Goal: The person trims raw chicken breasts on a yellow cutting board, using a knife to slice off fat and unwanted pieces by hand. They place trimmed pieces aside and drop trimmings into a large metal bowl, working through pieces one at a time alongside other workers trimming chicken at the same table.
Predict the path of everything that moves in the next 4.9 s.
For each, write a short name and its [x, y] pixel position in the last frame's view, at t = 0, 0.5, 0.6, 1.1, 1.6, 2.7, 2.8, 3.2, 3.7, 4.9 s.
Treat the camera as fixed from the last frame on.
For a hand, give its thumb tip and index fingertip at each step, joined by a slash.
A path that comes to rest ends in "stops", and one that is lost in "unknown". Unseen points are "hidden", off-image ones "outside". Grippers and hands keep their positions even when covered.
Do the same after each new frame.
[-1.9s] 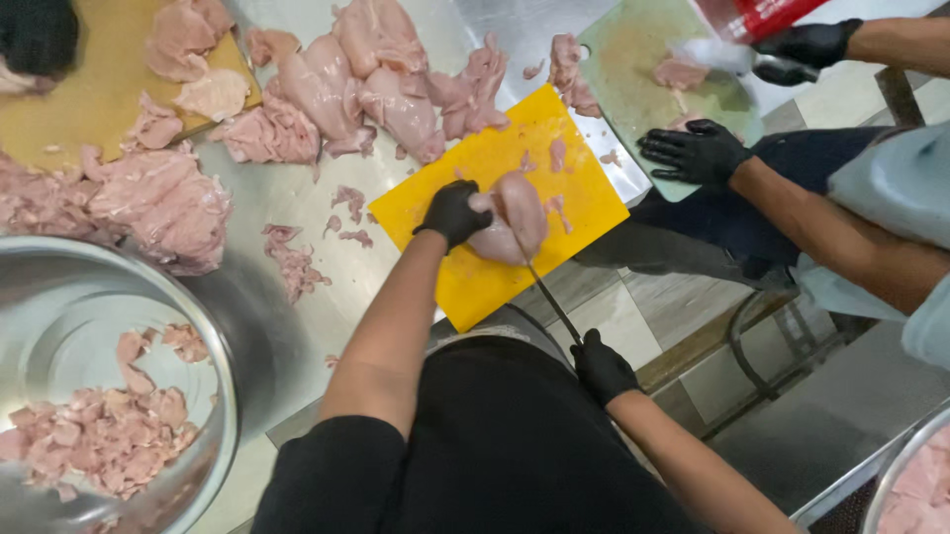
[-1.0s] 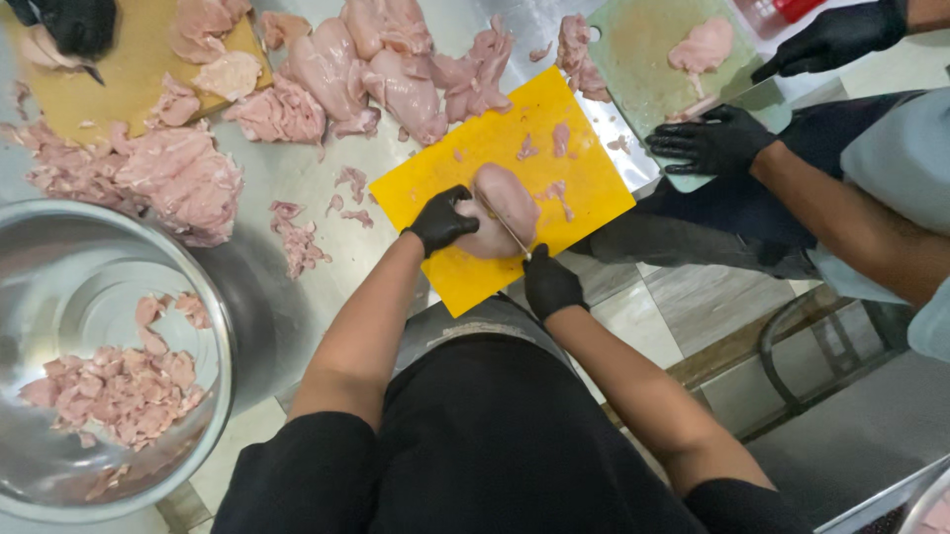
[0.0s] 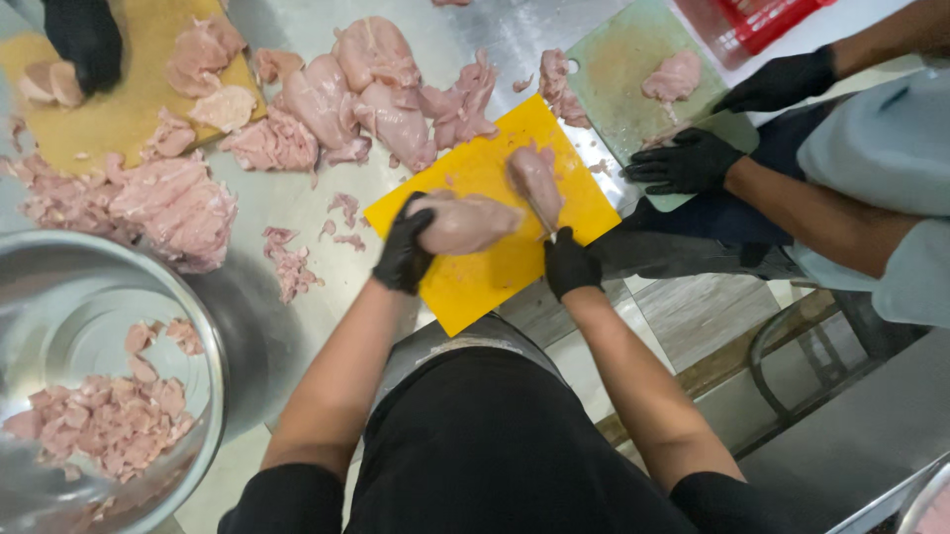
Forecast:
red-handled knife: [546, 225] [534, 236] [527, 226] [484, 205] stops
smooth chicken breast half: [466, 224] [482, 240] [482, 238] [496, 231] [486, 238] [504, 216] [507, 212] [498, 212] [492, 220] [481, 258]
left hand: [429, 213]/[435, 196] [443, 240]/[444, 241] [446, 235]/[445, 236] [470, 218]/[465, 215] [477, 208]/[463, 201] [509, 225]/[507, 224] [511, 230]/[510, 211] [495, 223]/[498, 201] [500, 222]/[493, 218] [483, 265]/[481, 254]
right hand: [545, 243]/[560, 238] [534, 259]/[547, 249] [530, 250]/[539, 235] [525, 227]/[531, 216] [475, 227]/[492, 221] [508, 206]/[506, 214] [516, 198]/[512, 212] [512, 205]/[517, 218] [497, 218]/[500, 236] [484, 256]/[477, 261]

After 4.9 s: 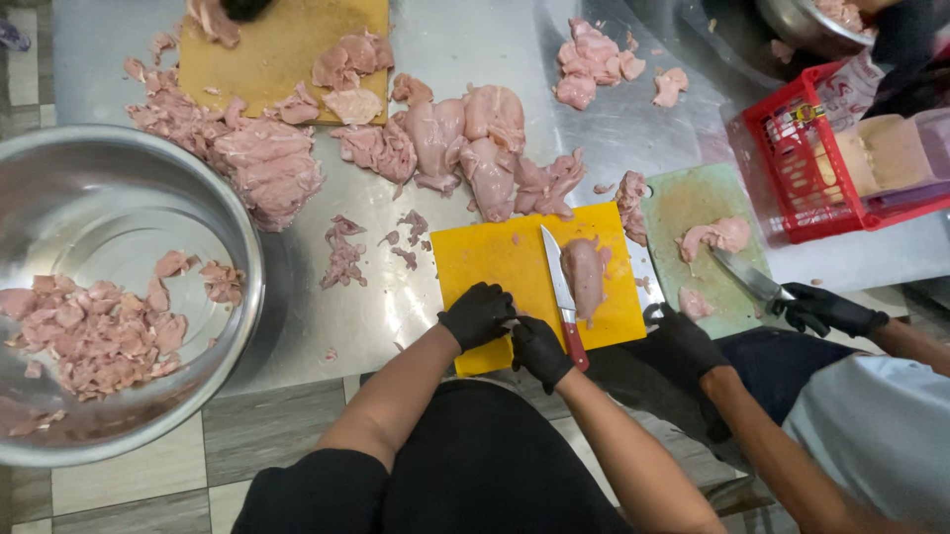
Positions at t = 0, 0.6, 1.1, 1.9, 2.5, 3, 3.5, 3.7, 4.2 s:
red-handled knife: [564, 298] [564, 298] [564, 298] [564, 298] [568, 296] [567, 321] [512, 353] [506, 344] [499, 353]
smooth chicken breast half: [509, 323] [500, 297] [508, 305] [520, 319] [494, 304] [505, 284] [500, 284] [499, 283] [483, 283]
left hand: [508, 330]/[510, 320] [493, 294]/[490, 291] [500, 307]/[496, 300] [506, 328]/[507, 318] [495, 279]/[493, 288] [474, 300]/[469, 303] [458, 312]/[461, 313] [449, 298]/[453, 304] [439, 306]/[437, 308]
right hand: [513, 322]/[504, 324] [517, 351]/[523, 351] [496, 308]/[502, 313] [514, 327]/[506, 340] [562, 306]/[571, 305] [549, 358]/[567, 341] [504, 379]/[508, 376] [497, 368]/[495, 366] [479, 368]/[485, 372]

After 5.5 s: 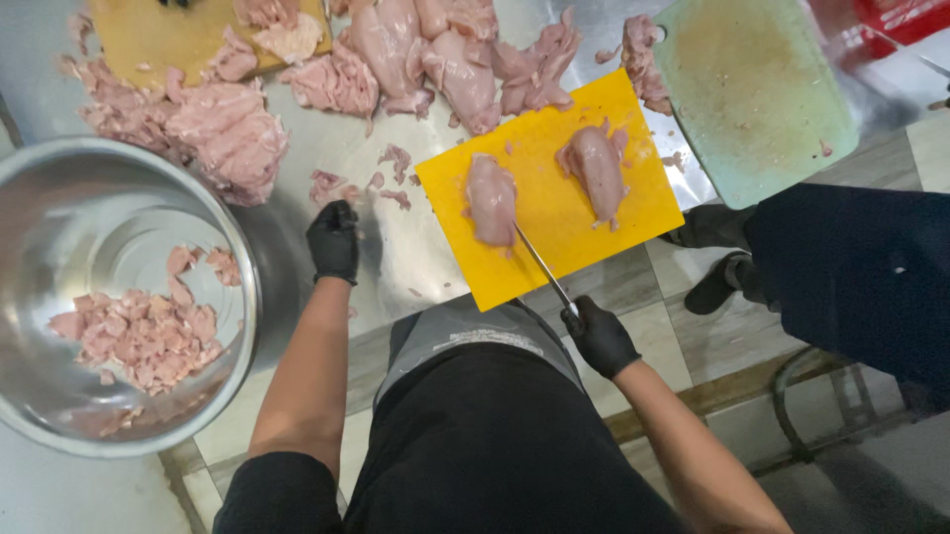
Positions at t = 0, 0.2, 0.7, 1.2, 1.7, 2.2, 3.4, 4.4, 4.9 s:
red-handled knife: [555, 283] [564, 272] [581, 267] [608, 265] [586, 261] [596, 263] [549, 286] [555, 254] [532, 254]
smooth chicken breast half: [491, 202] [491, 202] [534, 188] [520, 199] [511, 193] [529, 202] [528, 206] [539, 196] [523, 205]
left hand: [345, 203]/[351, 208] [387, 185]/[337, 169] [523, 207]/[513, 188] [496, 181]/[508, 200] [511, 180]/[519, 198] [519, 232]/[520, 208] [505, 207]/[503, 218] [517, 197]/[506, 198] [489, 219]/[483, 211]
right hand: [563, 312]/[572, 309] [569, 303]/[579, 296] [583, 312]/[582, 304] [598, 302]/[594, 301] [582, 297]/[580, 292] [591, 301]/[589, 299] [548, 313]/[558, 307] [551, 278]/[560, 276] [531, 274]/[544, 272]

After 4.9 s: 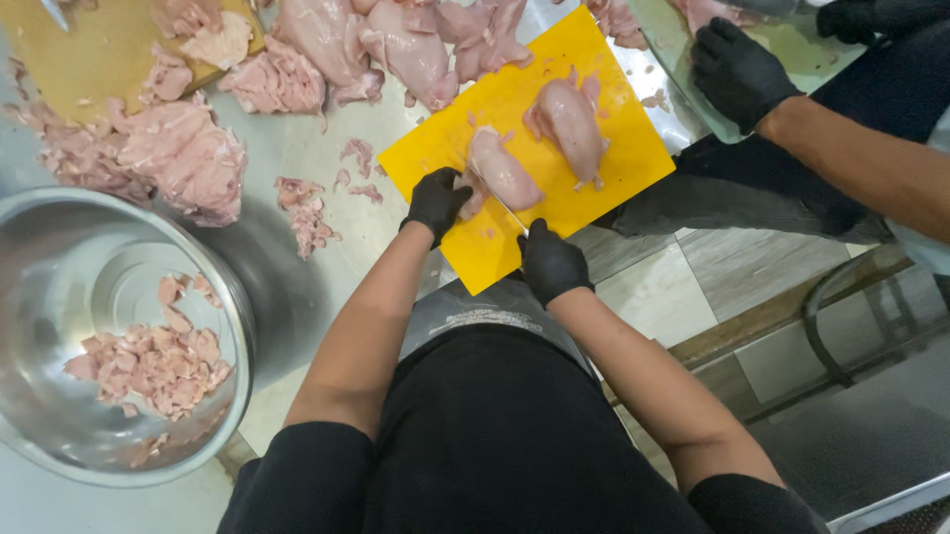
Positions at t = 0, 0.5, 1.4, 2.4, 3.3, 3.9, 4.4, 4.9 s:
red-handled knife: [518, 223] [505, 219] [587, 254] [538, 230] [517, 198] [542, 238] [546, 290] [546, 233]
smooth chicken breast half: [503, 171] [502, 173] [517, 171] [524, 161] [536, 179] [543, 182] [536, 185] [528, 170]
small chicken slice: [472, 197] [466, 185] outside stops
left hand: [470, 191]/[463, 184] [464, 175]/[458, 169] [526, 161]/[519, 135] [488, 182]/[482, 182] [512, 195]/[503, 191] [518, 206]/[510, 197] [502, 174]/[490, 174] [496, 179]/[490, 179]
right hand: [521, 243]/[535, 239] [506, 236]/[520, 231] [592, 290]/[602, 291] [537, 264]/[554, 259] [515, 228]/[529, 227] [538, 272]/[558, 268] [548, 324]/[569, 325] [549, 261]/[564, 260]

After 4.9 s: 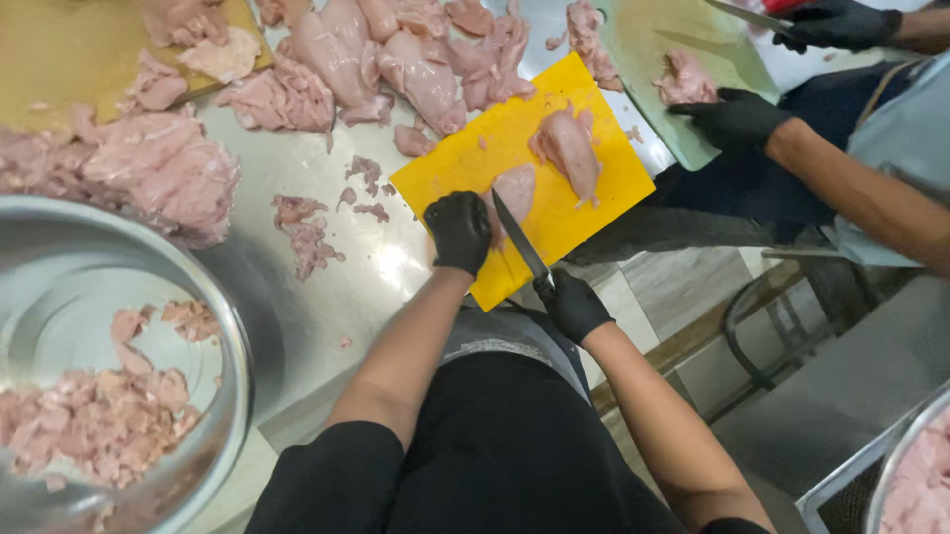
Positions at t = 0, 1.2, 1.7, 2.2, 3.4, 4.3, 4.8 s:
red-handled knife: [530, 255] [538, 262] [504, 240] [511, 265] [547, 297] [494, 269] [477, 261]
smooth chicken breast half: [512, 197] [515, 206] [513, 210] [523, 241] [510, 222] stops
thin chicken slice: hidden hidden hidden hidden [466, 224] [461, 247] [491, 170]
left hand: [482, 206]/[476, 206] [495, 219]/[486, 217] [494, 227]/[488, 221] [498, 234]/[488, 225] [472, 231]/[464, 217] [471, 240]/[467, 253] [510, 187]/[496, 170]
right hand: [535, 281]/[546, 281] [548, 287]/[561, 276] [510, 267]/[523, 264] [516, 293]/[529, 284] [570, 336]/[575, 333] [503, 306]/[511, 293] [477, 279]/[487, 271]

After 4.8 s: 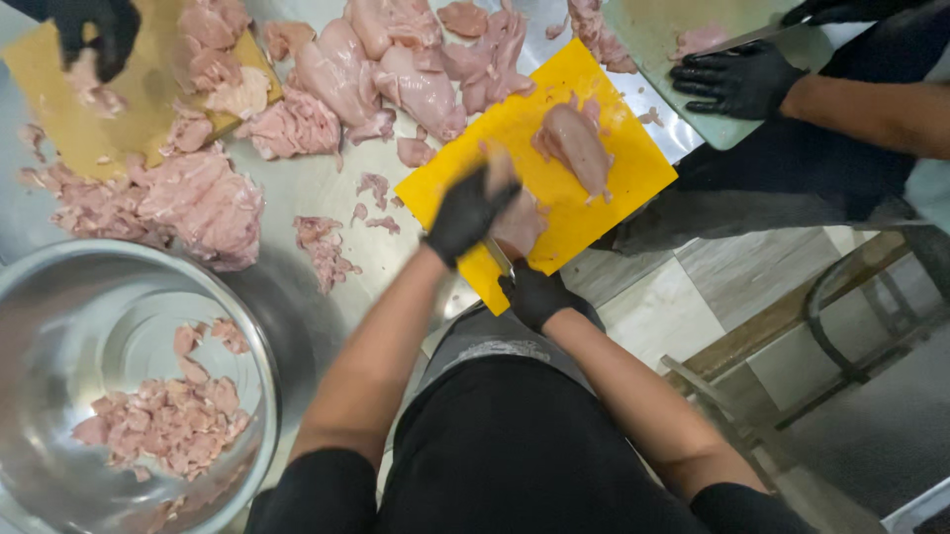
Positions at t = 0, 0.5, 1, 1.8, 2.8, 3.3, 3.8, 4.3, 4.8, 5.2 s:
red-handled knife: [502, 261] [627, 269] [566, 261] [529, 229] [575, 306] [519, 256] [516, 237] [555, 263] stops
smooth chicken breast half: [520, 225] [533, 213] [535, 209] [544, 209] [534, 207] [537, 202] [537, 205] [537, 205] [537, 205] [546, 201]
thin chicken slice: [499, 171] [461, 19] stops
round chicken slice: hidden hidden hidden hidden hidden [498, 203] [467, 188] [461, 158] [457, 183] [457, 183]
left hand: [517, 187]/[505, 170] [539, 233]/[518, 222] [477, 187]/[469, 185] [518, 213]/[508, 209] [504, 217]/[501, 193] [510, 211]/[497, 194] [474, 177]/[468, 172] [475, 216]/[489, 200] [399, 187]/[388, 175] [524, 188]/[516, 191]
right hand: [502, 279]/[513, 270] [619, 297]/[620, 307] [565, 296]/[569, 296] [523, 250]/[533, 257] [580, 334]/[585, 322] [516, 282]/[527, 271] [513, 262]/[522, 259] [554, 305]/[557, 278] [556, 307]/[559, 277] [556, 293]/[567, 268]

